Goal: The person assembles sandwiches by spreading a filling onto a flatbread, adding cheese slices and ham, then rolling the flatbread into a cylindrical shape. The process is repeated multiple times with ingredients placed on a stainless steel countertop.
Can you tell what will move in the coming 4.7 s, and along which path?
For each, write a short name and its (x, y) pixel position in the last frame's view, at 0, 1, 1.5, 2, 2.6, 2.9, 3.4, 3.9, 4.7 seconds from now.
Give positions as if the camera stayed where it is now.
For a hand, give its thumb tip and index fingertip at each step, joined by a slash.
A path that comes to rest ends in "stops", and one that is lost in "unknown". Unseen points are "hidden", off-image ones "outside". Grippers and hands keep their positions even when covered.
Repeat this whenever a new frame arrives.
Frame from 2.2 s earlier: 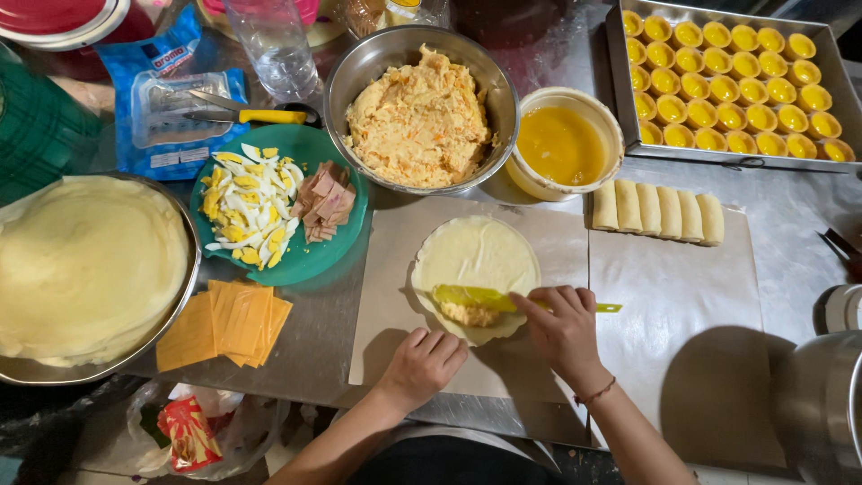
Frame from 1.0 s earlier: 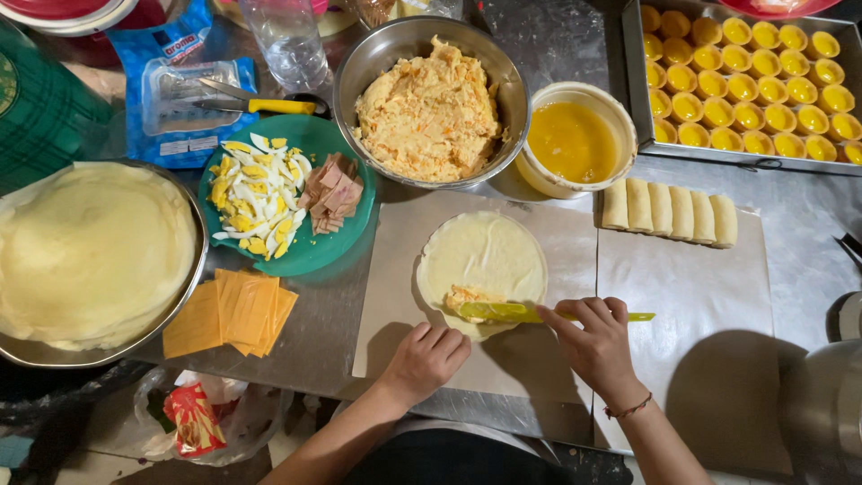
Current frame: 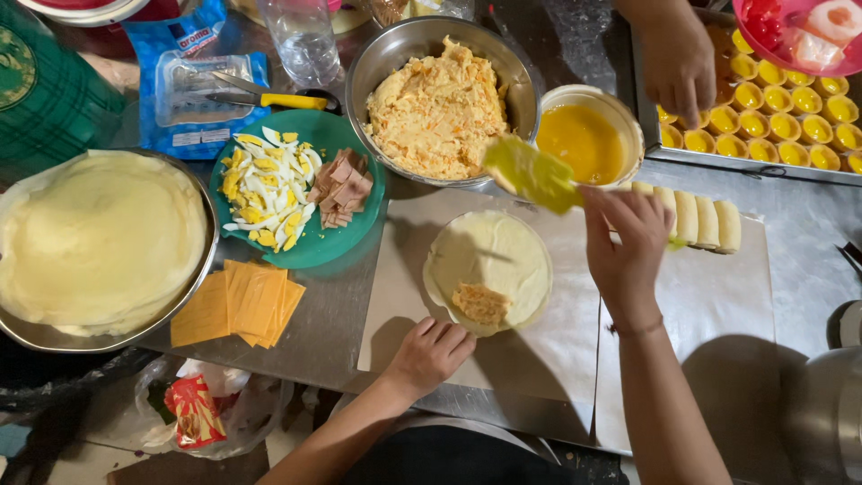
yellow-green spatula: (572, 193) (500, 162) stops
orange cheese slice with plastic wrapper: hidden hidden hidden hidden hidden hidden hidden (222, 307) (310, 293)
small strip of ham: hidden hidden hidden (350, 211) (489, 293) (484, 296) (474, 303) (464, 310) (464, 310)
left hand: (464, 331)/(468, 336) (362, 330)/(365, 316) (363, 313)/(367, 304) (362, 300)/(364, 289) (482, 303)/(483, 300) (468, 318)/(495, 290) (396, 314)/(397, 287) (187, 349)/(159, 336) (288, 291)/(254, 262)
right hand: (583, 199)/(579, 191) (360, 190)/(338, 179) (357, 196)/(351, 180) (385, 213)/(383, 215) (501, 311)/(501, 300) (513, 320)/(504, 295) (429, 303)/(418, 285) (234, 348)/(209, 312) (317, 299)/(310, 266)

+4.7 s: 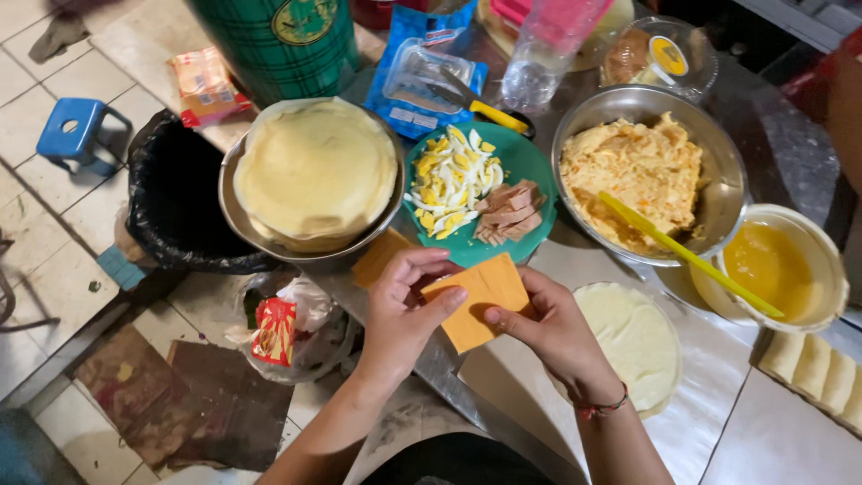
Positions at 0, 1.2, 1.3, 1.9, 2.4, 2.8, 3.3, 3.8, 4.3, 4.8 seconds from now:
orange cheese slice with plastic wrapper: (478, 300) (531, 274) (532, 278) (550, 273) (559, 289) (561, 334) (549, 333) (547, 324) (543, 326) (518, 372)
left hand: (465, 291)/(445, 252) (491, 272)/(548, 253) (491, 274)/(548, 257) (501, 287)/(560, 258) (538, 315)/(563, 282) (550, 330)/(562, 310) (547, 331)/(541, 316) (533, 321)/(513, 302) (528, 288)/(542, 285) (522, 250)/(536, 277)
right hand: (481, 309)/(482, 276) (520, 298)/(534, 264) (521, 302)/(535, 263) (517, 319)/(530, 290) (529, 339)/(579, 299) (626, 320)/(627, 305) (615, 316)/(611, 308) (622, 325)/(616, 324) (541, 349)/(542, 339) (518, 332)/(517, 341)

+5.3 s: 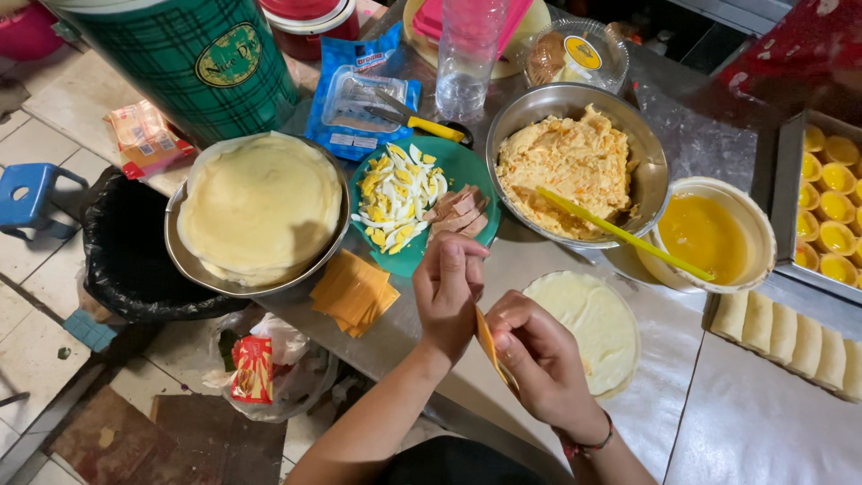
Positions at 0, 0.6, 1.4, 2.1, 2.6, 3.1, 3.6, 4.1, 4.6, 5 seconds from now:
orange cheese slice with plastic wrapper: (492, 349) (502, 353) (478, 290) (501, 291) (501, 286) (517, 306) (506, 262) (521, 266) (524, 267) (523, 314)
left hand: (452, 243)/(482, 260) (492, 257)/(490, 300) (420, 240)/(441, 272) (507, 302)/(507, 272) (500, 299)/(513, 284) (495, 294)/(511, 306) (467, 264)/(477, 274) (514, 330)/(520, 268) (510, 344)/(525, 275) (515, 319)/(533, 297)
right hand: (499, 335)/(494, 342) (509, 326)/(504, 327) (550, 302)/(544, 313) (527, 297)/(531, 274) (520, 280)/(520, 274) (584, 265)/(585, 253) (546, 274)/(540, 280) (545, 312)/(563, 295) (514, 310)/(506, 280) (517, 313)/(517, 276)

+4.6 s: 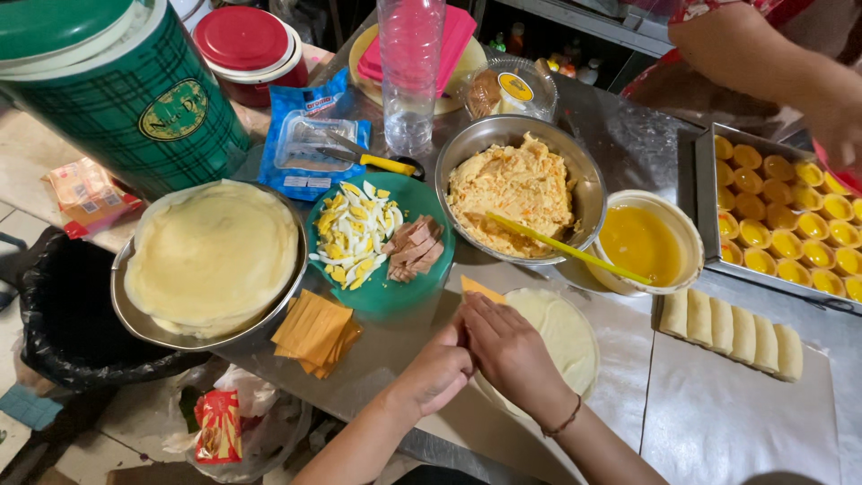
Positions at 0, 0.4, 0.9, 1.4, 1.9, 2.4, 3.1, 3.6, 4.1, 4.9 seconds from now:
orange cheese slice with plastic wrapper: (478, 291) (482, 336) (490, 343) (501, 322) (480, 307) (482, 322) (480, 333) (526, 321) (504, 325) (481, 355)
left hand: (473, 368)/(482, 298) (474, 342)/(490, 318) (478, 339)/(499, 325) (485, 332)/(502, 314) (437, 297)/(458, 299) (454, 292)/(467, 293) (441, 296)/(461, 301) (424, 318)/(446, 316) (424, 295)/(448, 301) (461, 335)/(441, 277)
right hand: (472, 333)/(462, 305) (476, 336)/(473, 300) (494, 337)/(489, 300) (517, 307)/(510, 290) (476, 316)/(481, 291) (478, 325)/(484, 290) (503, 321)/(502, 312) (578, 314)/(539, 296) (491, 341)/(504, 300) (484, 369)/(462, 328)

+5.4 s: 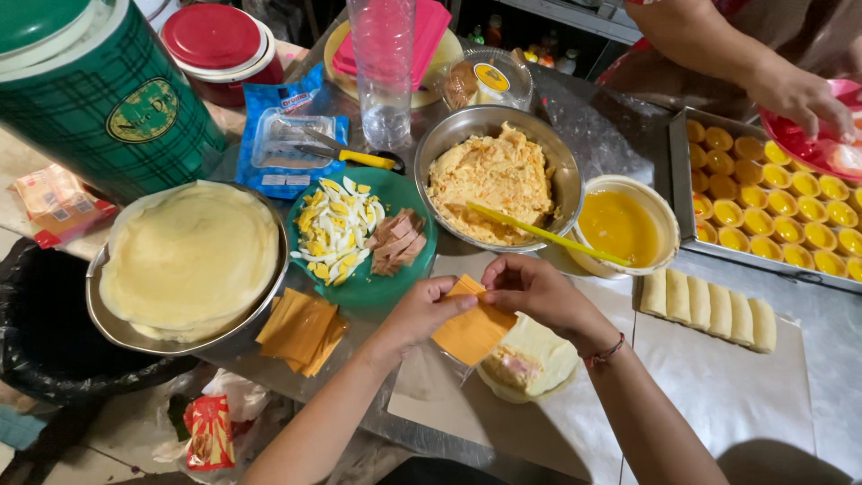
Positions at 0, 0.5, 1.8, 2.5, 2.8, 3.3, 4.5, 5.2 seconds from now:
orange cheese slice with plastic wrapper: (471, 322) (447, 338) (441, 353) (358, 349) (378, 347) (393, 351) (387, 347) (387, 347)
torn strip of cheese: hidden (477, 308) (476, 334) (501, 354) (505, 355) (511, 361) hidden (519, 366)
left hand: (483, 303)/(473, 304) (461, 317)/(447, 313) (452, 342)/(450, 322) (369, 350)/(391, 318) (376, 344)/(389, 318) (391, 350)/(403, 325) (504, 363)/(511, 363) (507, 369)/(511, 366)
right hand: (483, 304)/(483, 285) (479, 304)/(472, 292) (481, 349)/(480, 327) (517, 371)/(509, 347) (523, 366)/(516, 351) (522, 374)/(511, 341) (534, 376)/(537, 341) (587, 261)/(574, 238)

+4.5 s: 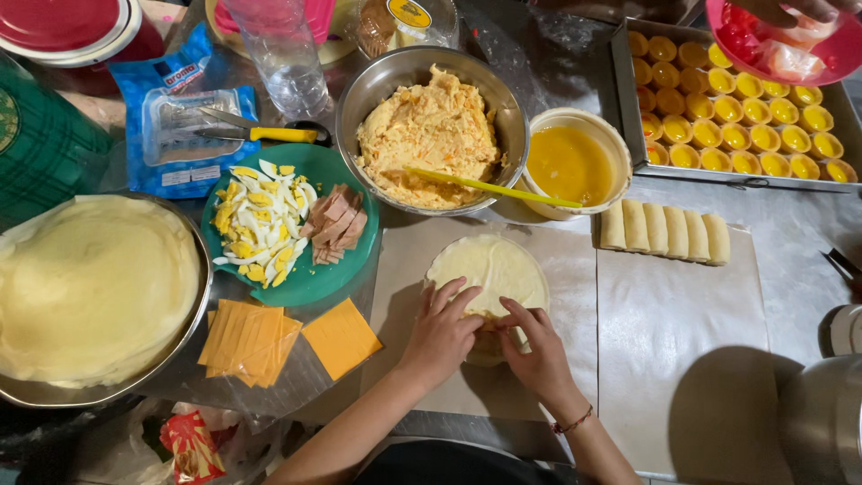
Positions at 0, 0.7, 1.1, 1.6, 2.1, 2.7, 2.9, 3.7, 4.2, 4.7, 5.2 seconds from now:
yellow-green spatula: (493, 189) (494, 188) (536, 197) (556, 178) (559, 298) (538, 311) (537, 312) (537, 166) (511, 178) stops
left hand: (472, 329)/(478, 327) (476, 332)/(480, 329) (477, 338)/(486, 332) (473, 344)/(481, 335) (458, 347)/(470, 335) (454, 350)/(466, 336) (456, 352)/(467, 340) (439, 353)/(452, 343) (358, 341)/(340, 332) (331, 331)/(327, 317) (332, 332)/(330, 318)
right hand: (504, 335)/(501, 300) (541, 209)/(523, 187) (572, 215)/(545, 192) (576, 195)/(567, 199) (585, 314)/(575, 294) (557, 325)/(548, 306) (556, 324)/(551, 305) (578, 175)/(558, 181) (362, 230)/(361, 230) (340, 228)/(334, 217) (346, 228)/(345, 218)

